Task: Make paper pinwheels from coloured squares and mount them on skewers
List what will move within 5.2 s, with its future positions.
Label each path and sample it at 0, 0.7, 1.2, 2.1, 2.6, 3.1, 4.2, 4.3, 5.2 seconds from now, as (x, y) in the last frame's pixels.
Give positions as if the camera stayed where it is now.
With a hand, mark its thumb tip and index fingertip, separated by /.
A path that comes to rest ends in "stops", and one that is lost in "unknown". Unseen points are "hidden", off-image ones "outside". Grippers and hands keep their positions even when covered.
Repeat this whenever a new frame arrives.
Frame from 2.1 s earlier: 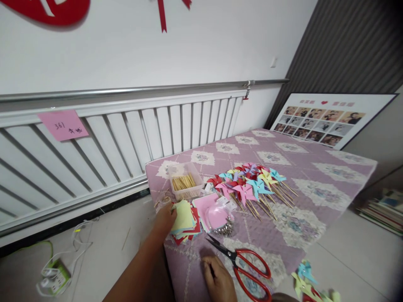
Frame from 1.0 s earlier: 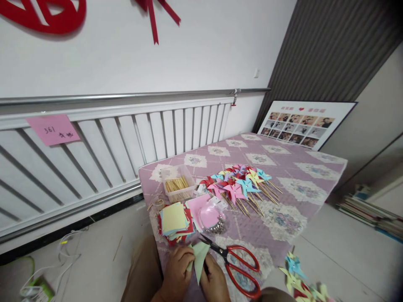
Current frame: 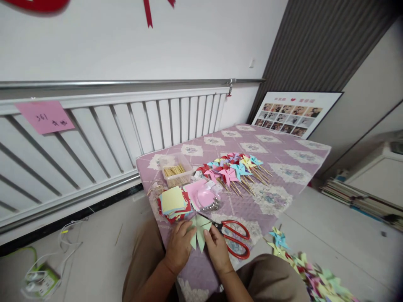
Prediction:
pale green paper square: (200, 228) (202, 229) (203, 233) (197, 232) (194, 232) (192, 231) (190, 231) (191, 232) (192, 235)
red-handled scissors: (226, 232) (226, 232) (226, 232) (226, 232) (225, 232) (223, 240) outside (229, 299) (222, 285)
left hand: (188, 237)/(197, 229) (182, 220)/(184, 215) (195, 226)/(195, 220) (195, 229)/(196, 226) (193, 229)/(193, 224) (191, 228)/(191, 223) (187, 229)/(189, 225) (188, 230)/(190, 226) (188, 231)/(192, 227)
right hand: (203, 228)/(199, 223) (209, 227)/(205, 225) (210, 227)/(206, 223) (206, 228)/(203, 223) (227, 235)/(223, 225) (229, 250)/(224, 236) outside/(221, 298) unknown

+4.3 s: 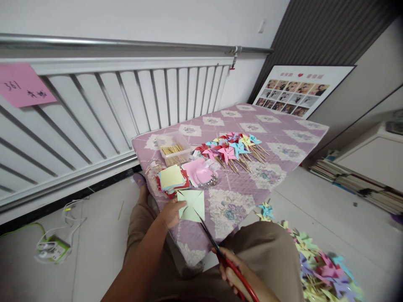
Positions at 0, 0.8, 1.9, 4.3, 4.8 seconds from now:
red-handled scissors: (225, 256) (217, 246) (216, 244) hidden hidden

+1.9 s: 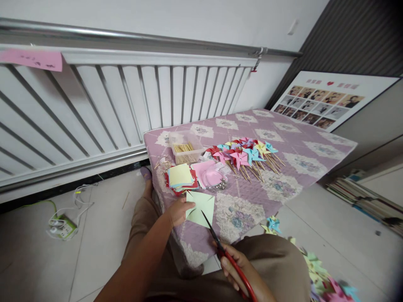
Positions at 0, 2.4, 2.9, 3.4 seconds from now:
red-handled scissors: (223, 250) hidden hidden (220, 262)
left hand: (198, 205)/(201, 201) (196, 205)/(197, 202) (202, 210)/(203, 208) (205, 213)/(204, 210)

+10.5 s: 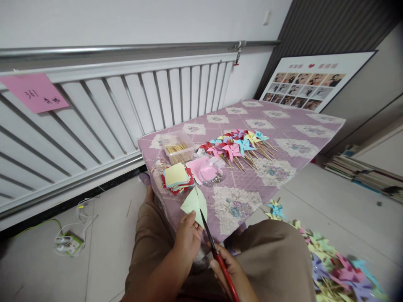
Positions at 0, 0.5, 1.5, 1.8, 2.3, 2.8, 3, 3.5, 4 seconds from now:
red-handled scissors: (217, 255) (218, 257) (232, 203) stops
right hand: (210, 258)/(203, 244) (216, 268)/(211, 245) (235, 207)/(228, 196) (218, 204)/(216, 199) (206, 203)/(207, 207) (203, 204)/(205, 206) (205, 208)/(208, 206) (199, 215)/(196, 209) (199, 211)/(198, 213)

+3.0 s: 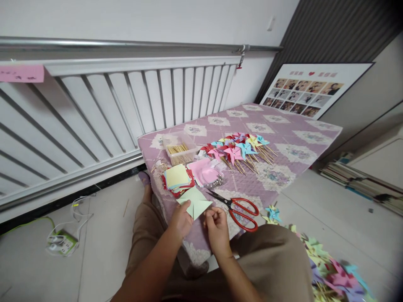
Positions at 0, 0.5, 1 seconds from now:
right hand: (207, 211)/(210, 209) (200, 218)/(198, 212) (201, 215)/(200, 216)

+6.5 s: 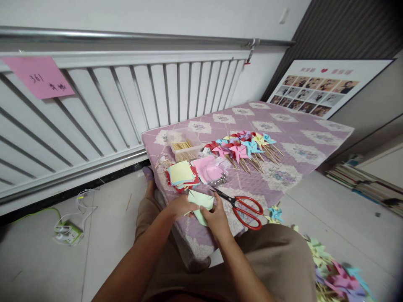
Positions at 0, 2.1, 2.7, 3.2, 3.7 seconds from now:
pale green paper square: (200, 206) (203, 207) (209, 208) (207, 208) (202, 205)
left hand: (201, 209)/(202, 203) (187, 191)/(186, 191) (211, 215)/(207, 213) (213, 212)/(210, 211) unknown
right hand: (202, 205)/(213, 191) (206, 206)/(214, 194) (212, 208)/(221, 198) (210, 210)/(220, 199) (217, 209)/(217, 199)

